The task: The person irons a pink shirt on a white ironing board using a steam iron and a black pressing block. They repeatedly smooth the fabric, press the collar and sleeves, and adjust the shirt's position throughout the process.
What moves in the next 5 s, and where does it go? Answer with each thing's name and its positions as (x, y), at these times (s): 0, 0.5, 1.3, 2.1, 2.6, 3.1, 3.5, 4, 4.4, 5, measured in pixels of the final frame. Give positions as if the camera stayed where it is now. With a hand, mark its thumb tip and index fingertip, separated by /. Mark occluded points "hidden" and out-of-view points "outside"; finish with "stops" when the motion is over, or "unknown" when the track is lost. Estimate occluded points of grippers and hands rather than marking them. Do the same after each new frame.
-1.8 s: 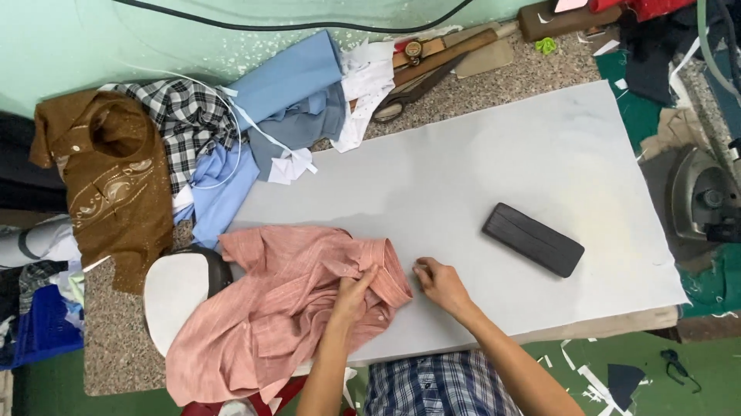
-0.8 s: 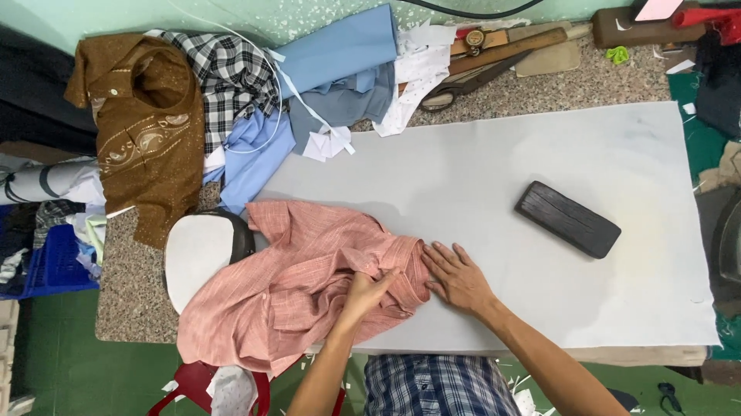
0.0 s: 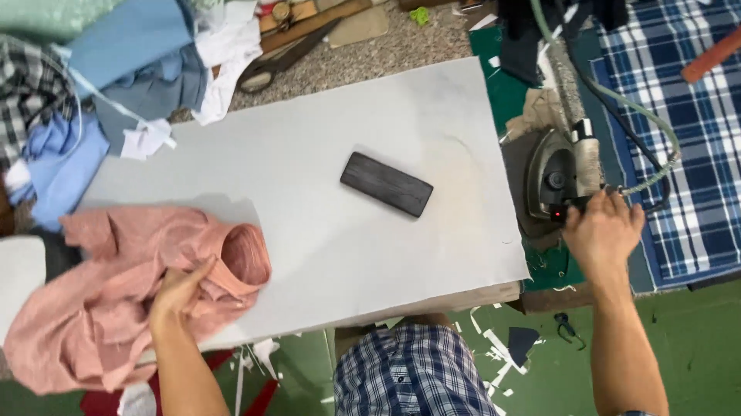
pink shirt: (130, 291) (118, 302) (134, 288) (140, 285) (144, 283) (141, 285) (130, 288) (136, 284) (130, 283) (149, 269)
steam iron: (564, 176) (537, 204) (308, 258) (316, 257) (314, 244) (317, 247) (320, 246) (346, 263) (507, 257) (558, 183)
left hand: (217, 258)/(199, 276) (232, 260)/(223, 278) (251, 265)/(249, 256) (244, 273)/(243, 267) (245, 268)/(245, 272) (238, 275)/(237, 265) (237, 280)/(237, 269) (242, 270)/(241, 269) (234, 267)/(219, 290) (228, 262)/(215, 287)
right hand: (579, 202)/(601, 194) (537, 185)/(547, 180) (256, 268)/(278, 256) (256, 271)/(282, 256) (249, 249)/(276, 237) (248, 258)/(276, 242) (254, 260)/(275, 241) (287, 284)/(306, 267) (491, 232)/(517, 243) (563, 216)/(579, 179)

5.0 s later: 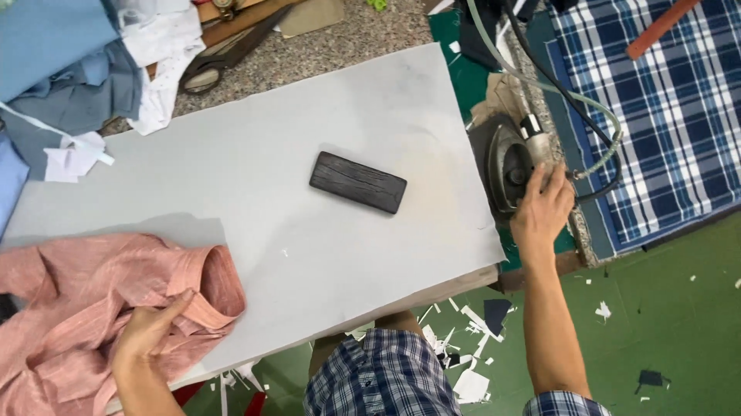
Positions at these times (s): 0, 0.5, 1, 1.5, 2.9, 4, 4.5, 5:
pink shirt: (98, 314) (100, 316) (94, 329) (79, 331) (58, 339) (72, 333) (31, 352) (48, 346)
black pressing block: (358, 183) (354, 189) (290, 271) (259, 264) (257, 267) (264, 264) stops
left hand: (193, 291)/(182, 320) (195, 289)/(160, 321) (212, 289)/(213, 289) (212, 294)/(212, 282) (175, 298)/(172, 274) (183, 296)/(183, 280) (181, 292)/(156, 265) (186, 296)/(187, 253)
right hand: (533, 202)/(545, 166) (323, 220)/(321, 189) (267, 298)/(241, 267) (232, 253)/(240, 255) (198, 253)/(193, 251) (232, 258)/(232, 249) (215, 254)/(213, 238) (213, 254)/(208, 244)

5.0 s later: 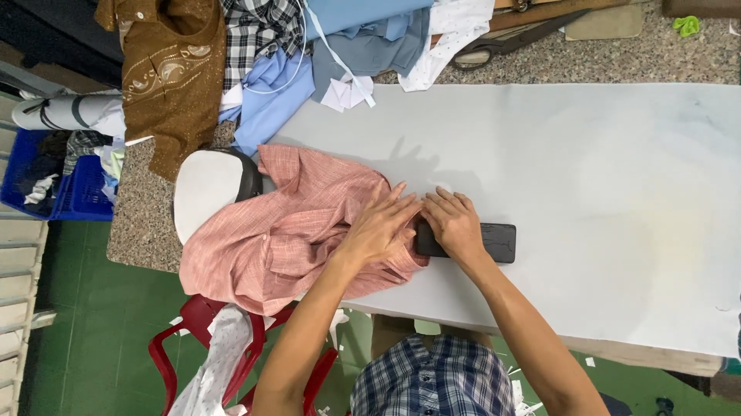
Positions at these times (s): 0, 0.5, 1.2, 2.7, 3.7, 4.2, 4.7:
pink shirt: (303, 228) (302, 237) (302, 237) (302, 237) (295, 238) (245, 259) (133, 278)
black pressing block: (465, 240) (467, 243) (465, 245) (489, 245) (553, 220) stops
left hand: (417, 236)/(422, 201) (358, 300)/(351, 283) (396, 302)/(397, 224) (350, 235)/(345, 214) (373, 257)/(395, 249) (219, 254)/(273, 214) outside
right hand: (425, 212)/(425, 201) (464, 290)/(469, 279) (410, 293)/(451, 233) (504, 269)/(504, 247) (417, 215)/(416, 210) (260, 242)/(262, 241) (152, 355)/(130, 290)

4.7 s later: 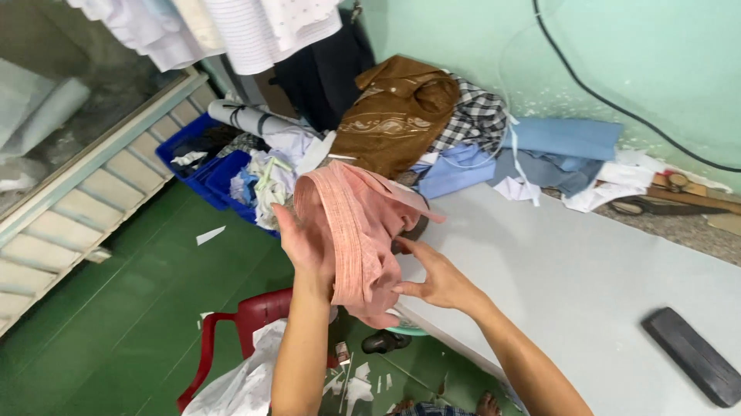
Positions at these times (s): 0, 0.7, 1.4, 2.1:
pink shirt: (359, 237) (243, 267) (253, 188) (271, 162)
left hand: (276, 208)/(325, 174) (121, 235)/(162, 197) (169, 133)/(206, 122) (274, 62)/(276, 54)
right hand: (393, 290)/(397, 238) (299, 273)/(308, 254) (311, 193)/(323, 202) (295, 173)/(302, 178)

